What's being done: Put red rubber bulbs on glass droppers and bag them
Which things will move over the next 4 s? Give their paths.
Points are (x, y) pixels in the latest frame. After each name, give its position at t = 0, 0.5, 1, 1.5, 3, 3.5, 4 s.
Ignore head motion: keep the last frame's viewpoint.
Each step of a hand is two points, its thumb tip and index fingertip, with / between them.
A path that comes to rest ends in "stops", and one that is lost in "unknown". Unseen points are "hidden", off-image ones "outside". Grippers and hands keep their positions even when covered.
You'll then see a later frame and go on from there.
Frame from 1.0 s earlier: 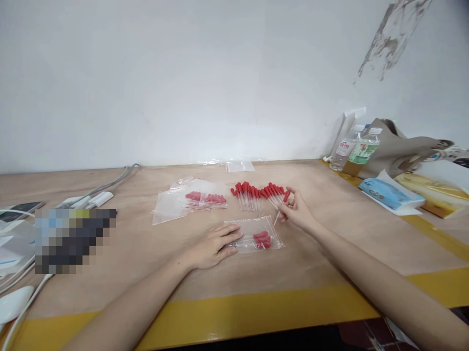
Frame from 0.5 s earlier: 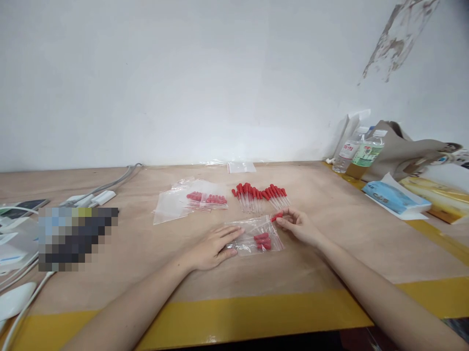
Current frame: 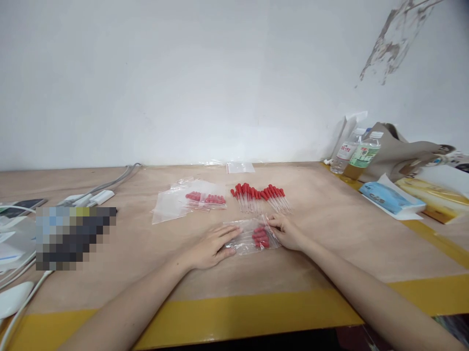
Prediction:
right hand: (265, 227)/(259, 229) (272, 211)/(272, 213) (266, 199)/(268, 197) (268, 195)/(270, 194) (270, 227)/(270, 224) (265, 224)/(266, 228) (265, 227)/(262, 228)

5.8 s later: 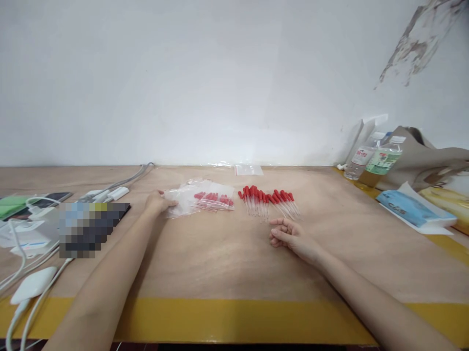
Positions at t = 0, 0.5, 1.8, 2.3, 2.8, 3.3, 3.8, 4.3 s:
clear zip bag: (181, 202) (186, 202) (257, 243) stops
glass dropper with red bulb: hidden hidden (285, 215) (284, 221) (274, 230) (270, 236) stops
left hand: (178, 202)/(163, 195) (201, 212)/(205, 203) (240, 264)/(250, 245) (244, 260)/(250, 240) (244, 259)/(250, 234) (244, 258)/(251, 236) (243, 258)/(252, 239) (245, 252)/(251, 237)
right hand: (274, 230)/(272, 224) (273, 230)/(272, 224) (283, 208)/(291, 197) (283, 217)/(292, 213) (278, 231)/(278, 227) (275, 239)/(275, 233) (273, 236)/(275, 235) (271, 239)/(273, 236)

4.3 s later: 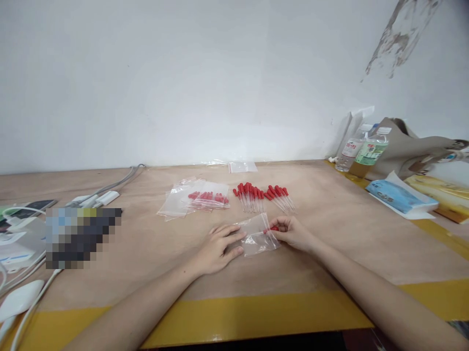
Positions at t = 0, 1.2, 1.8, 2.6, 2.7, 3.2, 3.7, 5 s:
glass dropper with red bulb: (264, 232) (257, 237) (256, 242) stops
glass dropper with red bulb: hidden hidden hidden (280, 198) (282, 204) (291, 209) (272, 220) (250, 231)
right hand: (267, 235)/(269, 231) (268, 240)/(272, 233) (279, 211)/(277, 212) (278, 191)/(276, 194) (284, 195)/(282, 200) (291, 202)/(298, 198) (275, 216)/(281, 216) (282, 195)/(283, 186)

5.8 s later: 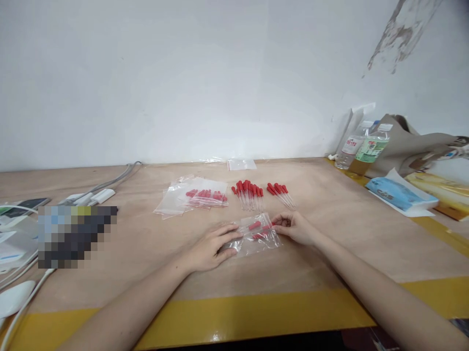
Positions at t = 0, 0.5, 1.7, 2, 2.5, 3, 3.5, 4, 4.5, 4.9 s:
glass dropper with red bulb: (261, 232) (252, 234) hidden hidden hidden hidden hidden hidden hidden hidden
glass dropper with red bulb: hidden hidden (286, 208) (281, 211) (259, 224) (252, 230) (249, 229) (249, 229) (249, 229) hidden
right hand: (271, 229)/(272, 226) (279, 204)/(278, 203) (286, 203)/(292, 203) (282, 207)/(286, 206) (267, 222)/(270, 217) (264, 227)/(261, 218) (261, 221)/(259, 229) (277, 209)/(276, 210) (278, 194)/(281, 190) (284, 197)/(294, 184)

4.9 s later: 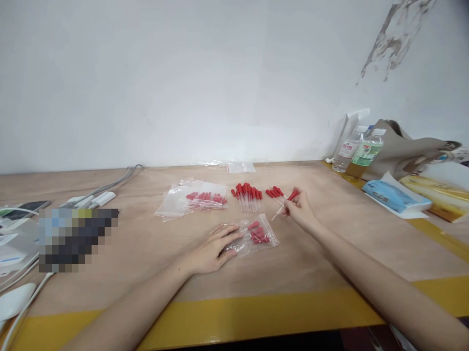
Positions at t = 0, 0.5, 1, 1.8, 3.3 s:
glass dropper with red bulb: (283, 207) (280, 216) (275, 215) (266, 222) hidden
glass dropper with red bulb: (292, 200) (318, 203) (318, 203) (318, 203) hidden
right hand: (283, 199)/(293, 187) (277, 211)/(285, 203) (276, 212)/(282, 212) (267, 222)/(272, 218) (265, 223)/(271, 223)

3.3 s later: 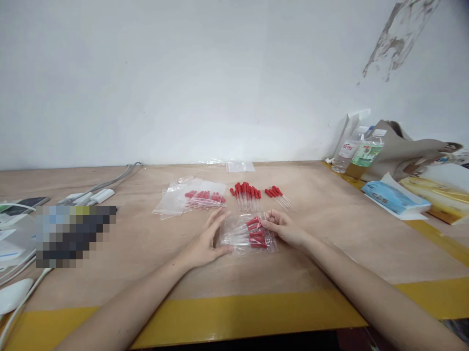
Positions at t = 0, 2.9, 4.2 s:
clear zip bag: (247, 233) (206, 197) (206, 197)
clear zip bag: hidden (155, 204) (243, 236)
glass dropper with red bulb: hidden (272, 228) (280, 223)
left hand: (232, 246)/(231, 213) (147, 211)/(143, 197) (243, 245)/(247, 225)
right hand: (262, 222)/(269, 223) (271, 240)/(273, 230) (282, 225)/(288, 226)

